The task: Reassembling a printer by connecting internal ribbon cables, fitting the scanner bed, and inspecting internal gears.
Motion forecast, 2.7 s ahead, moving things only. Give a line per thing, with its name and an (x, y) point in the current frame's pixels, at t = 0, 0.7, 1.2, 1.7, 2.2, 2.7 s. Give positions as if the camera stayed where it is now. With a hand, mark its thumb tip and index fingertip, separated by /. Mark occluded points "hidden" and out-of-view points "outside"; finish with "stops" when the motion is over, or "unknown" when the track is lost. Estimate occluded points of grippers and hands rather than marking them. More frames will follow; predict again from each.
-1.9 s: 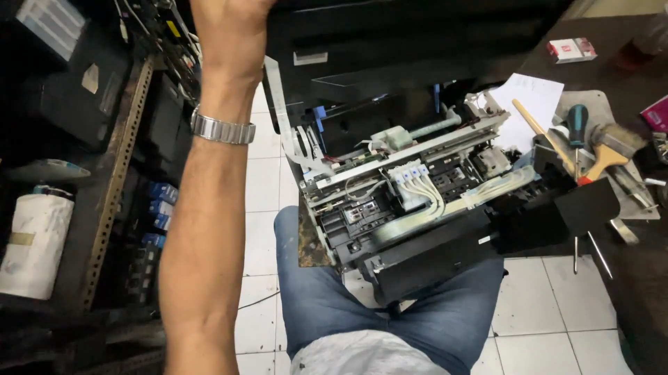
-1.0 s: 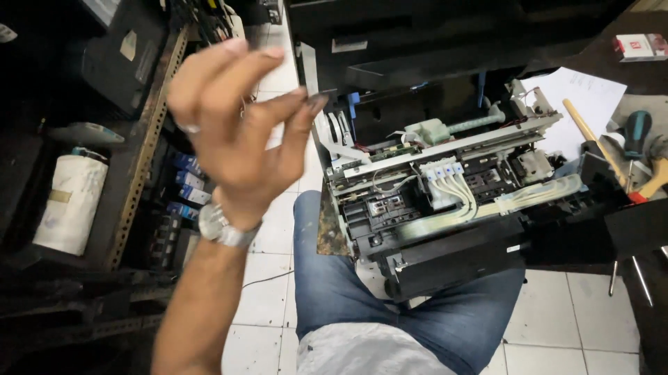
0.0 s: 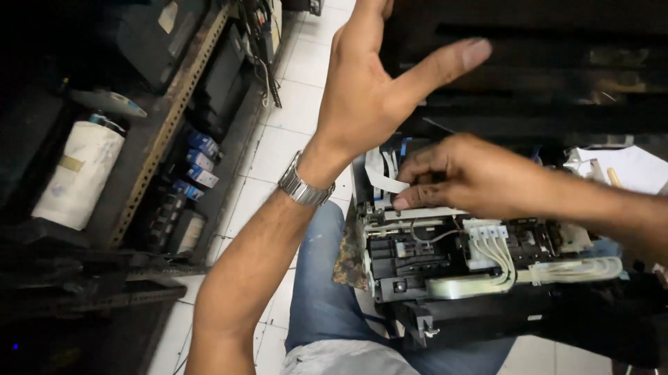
black scanner bed unit: (532, 63) (559, 43) (635, 4) (629, 17) (618, 12) (602, 28)
white flat ribbon cable: (380, 181) (413, 167) (438, 135) (427, 123) (415, 126) hidden
left hand: (473, 47)/outside (468, 76)/outside (450, 74)/(394, 23) (408, 89)/(398, 65) (368, 153)/(379, 158) (423, 138)/(419, 153)
right hand: (396, 204)/(398, 200) (429, 195)/(404, 159) (428, 125)/(442, 127) (408, 103)/(441, 86) (411, 118)/(436, 99) (422, 117)/(451, 102)

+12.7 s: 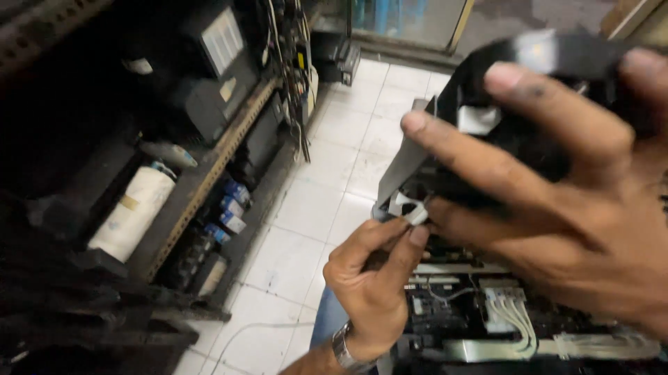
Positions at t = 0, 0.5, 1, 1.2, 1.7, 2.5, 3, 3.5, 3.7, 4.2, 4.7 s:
white flat ribbon cable: (412, 211) (412, 211) (411, 212) (412, 211) (415, 215) (419, 217) (419, 218) (418, 218) (420, 218) stops
left hand: (420, 231)/(411, 228) (415, 230)/(405, 224) (407, 227)/(404, 221) (407, 231)/(408, 222) (409, 232)/(411, 227) (406, 232)/(412, 230) (418, 234)/(416, 231) (410, 234)/(415, 232) (415, 237)/(420, 231) (418, 234)/(421, 235) (404, 227)/(415, 228)

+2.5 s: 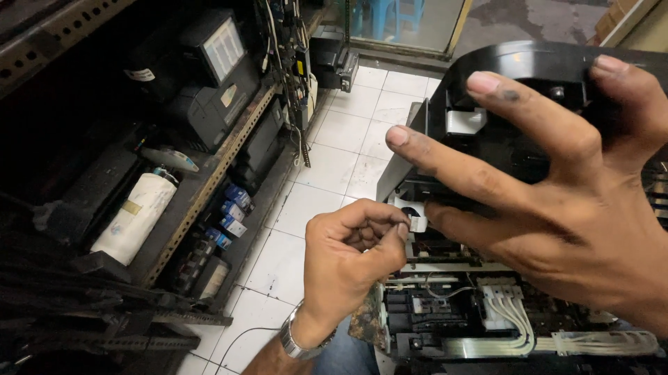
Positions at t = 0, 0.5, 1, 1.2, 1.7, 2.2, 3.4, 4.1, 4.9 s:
black scanner bed unit: (538, 151) (536, 152) (532, 151) (534, 151) (534, 154) (535, 157) (537, 160) (542, 156) (556, 165)
white flat ribbon cable: (414, 216) (415, 216) (414, 217) (416, 216) (416, 219) (417, 221) (418, 219) (421, 224) (427, 231)
left hand: (403, 231)/(408, 229) (414, 233)/(413, 230) (407, 233)/(412, 231) (412, 236)/(416, 230) (415, 233)/(417, 234) (401, 225)/(412, 226) (428, 239)/(418, 233) (407, 227)/(419, 237) (430, 246)/(423, 240)
right hand: (426, 194)/(409, 162) (429, 199)/(404, 162) (438, 208)/(411, 173) (439, 207)/(407, 169) (432, 206)/(402, 158) (431, 214)/(401, 164) (436, 204)/(416, 176) (437, 198)/(425, 178) (428, 200)/(435, 200)

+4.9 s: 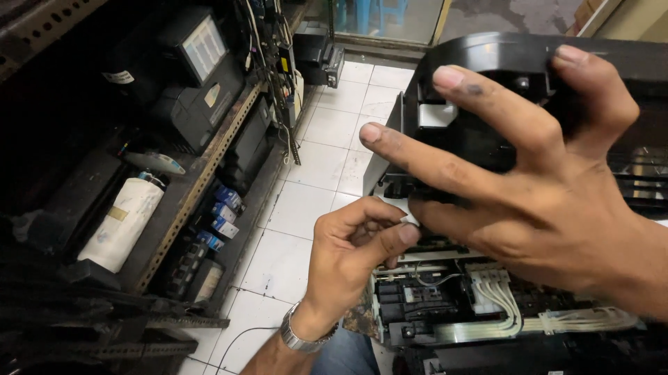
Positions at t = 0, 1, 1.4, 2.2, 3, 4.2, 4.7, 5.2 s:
black scanner bed unit: (527, 146) (553, 137) (549, 127) (566, 149) (537, 162) (520, 181) (517, 181) (518, 175)
white flat ribbon cable: (409, 219) (399, 216) (390, 228) (383, 255) (380, 247) (398, 239) (393, 241) (388, 244)
left hand: (413, 234)/(407, 228) (359, 168)/(351, 137) (422, 168)/(411, 95) (428, 170)/(407, 91) (424, 174)/(401, 98) (423, 171)/(408, 117) (421, 171)/(404, 123) (420, 173)/(401, 109)
right hand: (407, 187)/(415, 187) (430, 148)/(438, 126) (410, 208)/(385, 191) (406, 272)/(404, 262) (398, 274)/(390, 252) (417, 249)/(418, 247) (420, 251)/(416, 244) (417, 250)/(412, 238)

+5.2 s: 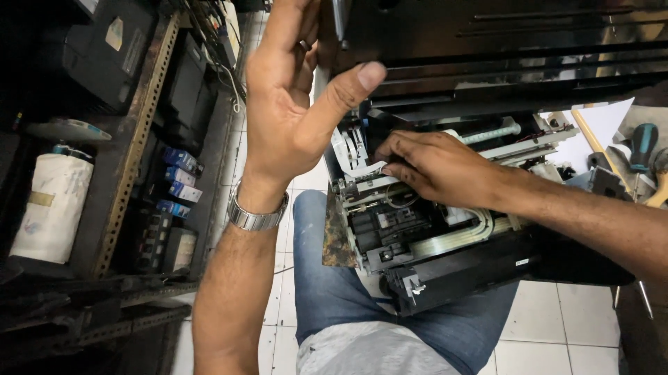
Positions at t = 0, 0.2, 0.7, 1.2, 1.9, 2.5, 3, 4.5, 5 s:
black scanner bed unit: (496, 47) (497, 48) (495, 52) (488, 53) (505, 45) (485, 67) (481, 74) (562, 67) (556, 50)
left hand: (375, 67)/outside (376, 65)/outside (377, 67)/outside (376, 67)/outside (375, 71)/outside (377, 71)/(345, 7) (372, 72)/(339, 33) (375, 63)/outside (367, 117)/(330, 20)
right hand: (386, 172)/(380, 161) (386, 172)/(382, 161) (386, 175)/(378, 162) (385, 173)/(380, 159) (386, 174)/(378, 160) (386, 174)/(382, 166) (384, 175)/(382, 170) (453, 187)/(432, 156) outside

